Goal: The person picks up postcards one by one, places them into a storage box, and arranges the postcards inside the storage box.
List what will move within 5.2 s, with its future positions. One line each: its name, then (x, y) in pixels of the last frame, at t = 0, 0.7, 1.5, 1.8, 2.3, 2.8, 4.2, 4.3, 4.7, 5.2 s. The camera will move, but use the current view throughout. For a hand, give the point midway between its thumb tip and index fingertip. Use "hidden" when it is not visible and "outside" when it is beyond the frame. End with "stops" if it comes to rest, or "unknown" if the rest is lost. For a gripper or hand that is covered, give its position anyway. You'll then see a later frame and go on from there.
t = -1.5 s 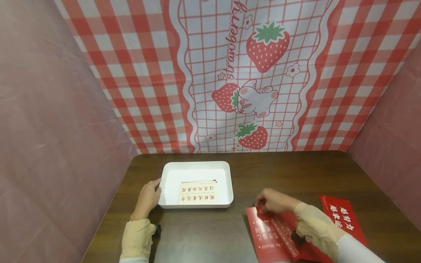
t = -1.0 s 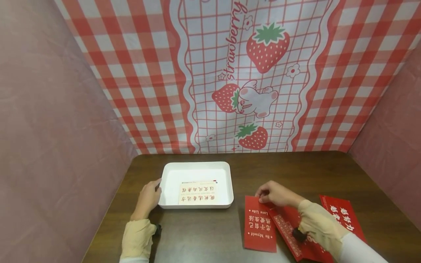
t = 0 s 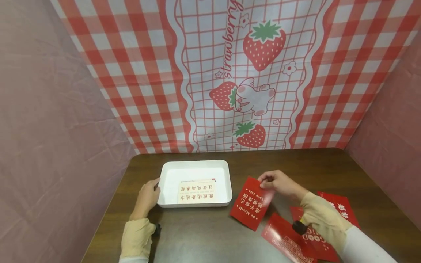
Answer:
red "Be Myself, Love Life" postcard: (253, 203) (254, 194) (253, 181) (247, 176) (238, 169) (229, 170) (205, 189) (204, 190) (200, 191) (201, 192)
right hand: (262, 184) (265, 178) (266, 168) (264, 164) (257, 159) (249, 163) (221, 178) (220, 179) (218, 184) (221, 185)

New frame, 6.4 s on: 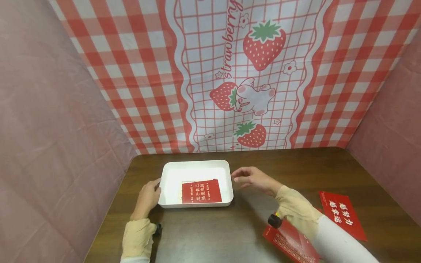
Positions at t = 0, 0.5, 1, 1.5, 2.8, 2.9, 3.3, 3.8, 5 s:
right hand: (237, 178) (248, 177) (255, 180) (259, 189) (270, 223) (272, 225) (276, 224) (277, 225) (283, 224)

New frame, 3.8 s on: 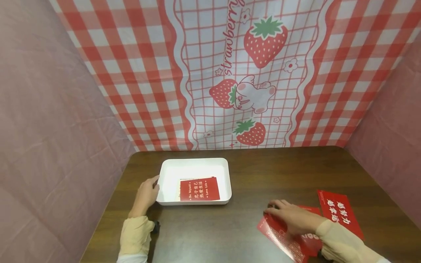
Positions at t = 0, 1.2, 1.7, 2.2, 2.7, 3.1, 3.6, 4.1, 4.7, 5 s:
red postcard with boxed characters: (283, 237) (287, 242) (287, 240) (284, 236) (277, 226) (273, 220) (269, 211) (265, 199) (256, 184) (253, 178)
right hand: (275, 224) (281, 223) (281, 217) (281, 209) (281, 201) (282, 197) (282, 192) (284, 183) (279, 177) (276, 174)

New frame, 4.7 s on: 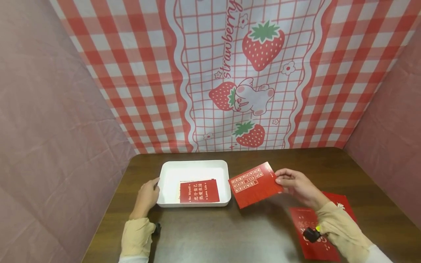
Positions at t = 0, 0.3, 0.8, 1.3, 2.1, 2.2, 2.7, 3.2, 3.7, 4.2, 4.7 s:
red postcard with boxed characters: (256, 185) (252, 178) (247, 174) (237, 173) (220, 177) (218, 177) (212, 182) (200, 187) (199, 191) stops
right hand: (278, 178) (276, 174) (270, 171) (260, 169) (241, 173) (239, 174) (232, 178) (223, 185) (222, 189) (232, 185) (245, 180)

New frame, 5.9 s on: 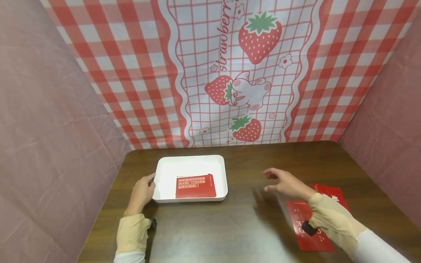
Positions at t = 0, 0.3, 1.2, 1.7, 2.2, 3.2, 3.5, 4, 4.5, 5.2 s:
red "GOOD LUCK" postcard: (308, 226) (308, 226) (308, 226) (310, 226) (310, 226) (310, 228) (309, 230) (306, 235) (291, 230) (288, 226)
right hand: (266, 181) (272, 184) (287, 201) (293, 209) (297, 214) (296, 213) (297, 210) (301, 212) (297, 207) (297, 201)

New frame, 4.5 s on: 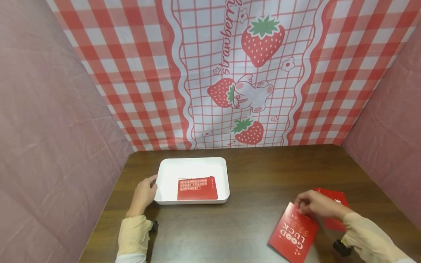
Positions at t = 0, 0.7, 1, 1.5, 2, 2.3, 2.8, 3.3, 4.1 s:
red "GOOD LUCK" postcard: (294, 233) (289, 228) (288, 224) (284, 215) (279, 204) (275, 196) (270, 187) (266, 180) (253, 172)
right hand: (300, 210) (299, 205) (299, 202) (297, 196) (294, 188) (293, 183) (290, 177) (287, 171) (275, 164)

